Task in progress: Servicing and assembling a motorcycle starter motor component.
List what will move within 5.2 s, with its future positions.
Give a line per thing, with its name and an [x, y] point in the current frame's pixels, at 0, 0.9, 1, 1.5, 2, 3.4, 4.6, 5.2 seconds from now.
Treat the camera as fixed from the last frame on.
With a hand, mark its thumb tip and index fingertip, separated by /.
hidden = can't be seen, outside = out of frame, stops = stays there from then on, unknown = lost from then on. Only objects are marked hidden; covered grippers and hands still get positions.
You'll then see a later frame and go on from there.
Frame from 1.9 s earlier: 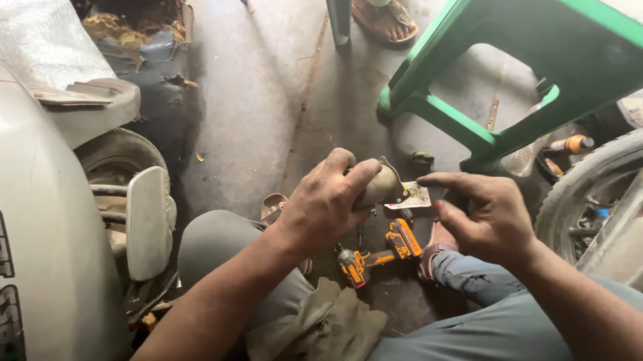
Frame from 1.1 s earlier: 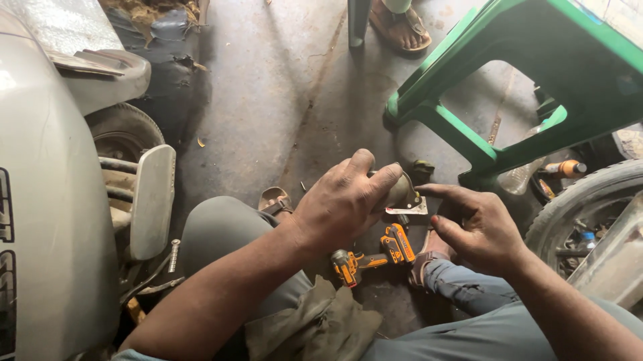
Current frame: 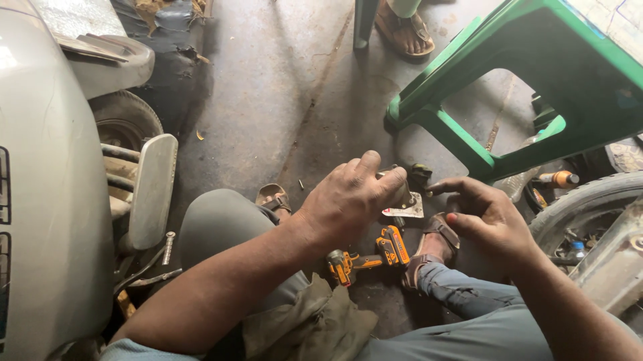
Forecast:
cylindrical metal starter motor housing: [398, 191] [397, 191] [397, 191] [403, 175] [417, 189] [416, 212] [424, 214] [431, 221]
left hand: [383, 199]/[395, 178] [387, 202]/[408, 181] [381, 197]/[409, 179] [403, 199]/[391, 153] [405, 219]/[417, 162] [400, 216]/[420, 179] [399, 220]/[428, 190] [405, 228]/[435, 196]
right hand: [447, 219]/[432, 192] [426, 228]/[414, 209] [444, 221]/[432, 197] [496, 219]/[471, 185] [495, 273]/[459, 197] [438, 275]/[432, 232] [391, 263]/[384, 231] [395, 278]/[379, 242]

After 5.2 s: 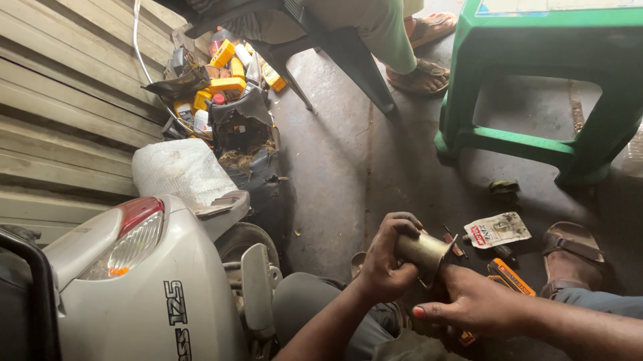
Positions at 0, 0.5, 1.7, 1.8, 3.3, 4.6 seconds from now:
cylindrical metal starter motor housing: [424, 252] [424, 256] [424, 258] [426, 257] [431, 264] [381, 246]
left hand: [407, 264]/[414, 231] [404, 266]/[413, 235] [413, 273]/[415, 244] [410, 269]/[417, 245] [418, 257]/[424, 249] [359, 222]/[386, 209]
right hand: [415, 311]/[411, 281] [417, 318]/[422, 298] [420, 295]/[414, 295] [417, 282]/[410, 291] [427, 300]/[417, 287] [448, 289]/[401, 249]

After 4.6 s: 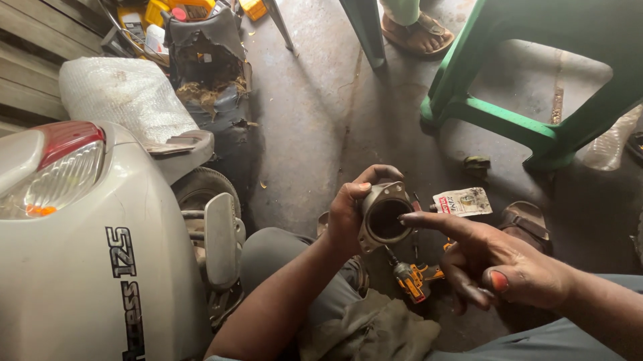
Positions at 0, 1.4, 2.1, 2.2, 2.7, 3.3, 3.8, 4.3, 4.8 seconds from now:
cylindrical metal starter motor housing: [386, 215] [419, 231] [420, 238] [419, 238] [419, 238] [420, 247] [422, 244] [421, 242] [384, 195]
left hand: [366, 185]/[397, 174] [394, 221]/[409, 192] [394, 231]/[408, 204] [394, 231]/[408, 205] [394, 232]/[407, 204] [394, 240]/[407, 210] [395, 237]/[409, 206] [396, 236]/[407, 208] [356, 177]/[375, 162]
right hand: [492, 275]/[413, 220] [420, 285]/[399, 261] [457, 279]/[414, 300] [456, 276]/[403, 282] [458, 272]/[399, 265] [463, 284]/[430, 319] [459, 281]/[397, 270] [459, 279]/[428, 303] [508, 231]/[412, 203]

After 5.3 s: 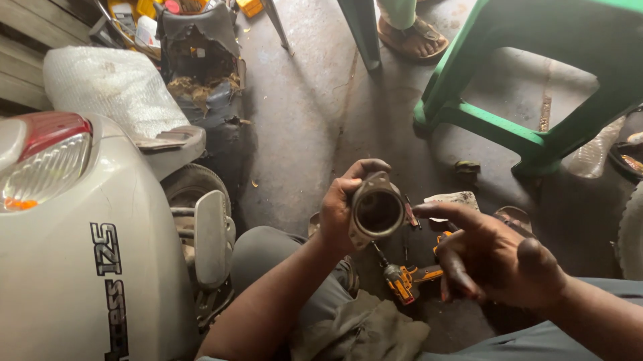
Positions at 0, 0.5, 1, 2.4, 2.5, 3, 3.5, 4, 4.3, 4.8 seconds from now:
cylindrical metal starter motor housing: [377, 209] [383, 217] [371, 187] [371, 177] [373, 178] [380, 186] [398, 183] [422, 193] [431, 201] [412, 178]
olive green cloth rag: [364, 330] [364, 330] [364, 330] [345, 348] [346, 351] [365, 319] [352, 337] stops
left hand: [356, 179]/[386, 168] [359, 184]/[390, 170] [341, 167]/[365, 151] [338, 159]/[359, 145] [340, 160]/[360, 146] [357, 168]/[369, 166] [374, 173]/[379, 161] [316, 170]/[308, 146] [263, 186]/[267, 165] [250, 194]/[258, 183]
right hand: [530, 241]/[418, 211] [522, 264]/[420, 229] [413, 320]/[396, 288] outside/[388, 346] outside/[369, 341] [390, 313]/[390, 299] [412, 231]/[409, 164] [422, 206]/[436, 181] [424, 218]/[439, 193] [406, 189]/[414, 162]

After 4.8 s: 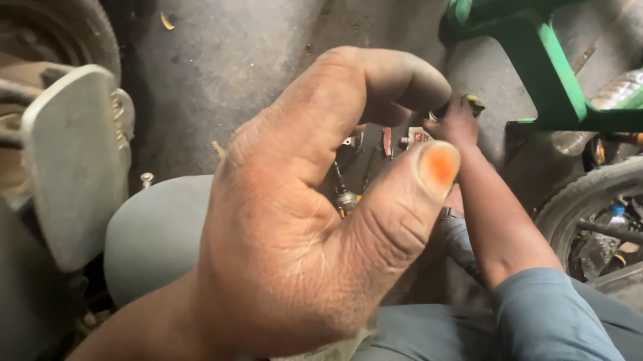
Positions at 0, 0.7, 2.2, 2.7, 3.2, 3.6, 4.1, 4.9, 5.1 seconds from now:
starter motor brush end bracket with cable: [352, 141] [352, 141] [352, 141] [352, 141] [352, 141] [372, 147] [395, 128] [460, 204] [454, 208]
left hand: [422, 181]/[419, 119] [479, 132]/[480, 100] [514, 149]/[503, 118] [510, 140]/[502, 111] [575, 135]/[531, 103] [546, 80]/[514, 68] [522, 117]/[494, 102] [551, 212]/[561, 209] [584, 238]/[580, 188]
right hand: [424, 124]/[451, 93] [396, 131]/[425, 105] [352, 174]/[363, 158] [364, 149]/[365, 137] [373, 134]/[364, 127] [368, 154]/[373, 137] [400, 132]/[407, 115] [590, 283]/[573, 191] [593, 289]/[575, 199]

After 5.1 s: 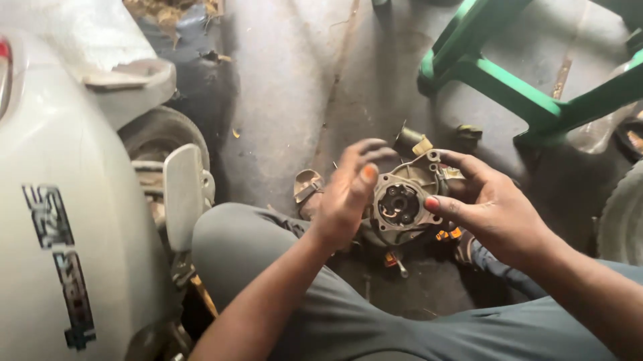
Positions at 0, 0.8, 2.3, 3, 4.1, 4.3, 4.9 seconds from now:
starter motor brush end bracket with cable: [404, 198] [457, 163] outside outside outside outside outside
left hand: [365, 164]/[390, 147] [394, 214]/[397, 200] [253, 317]/[238, 311] [253, 309]/[241, 306] [244, 305]/[227, 306] [250, 302]/[234, 301] [250, 307]/[237, 310]
right hand: [431, 201]/[426, 158] [433, 196]/[442, 144] [298, 302]/[282, 248] [290, 321]/[268, 289] [292, 313]/[288, 295] [293, 310]/[290, 297] [287, 307]/[283, 259]

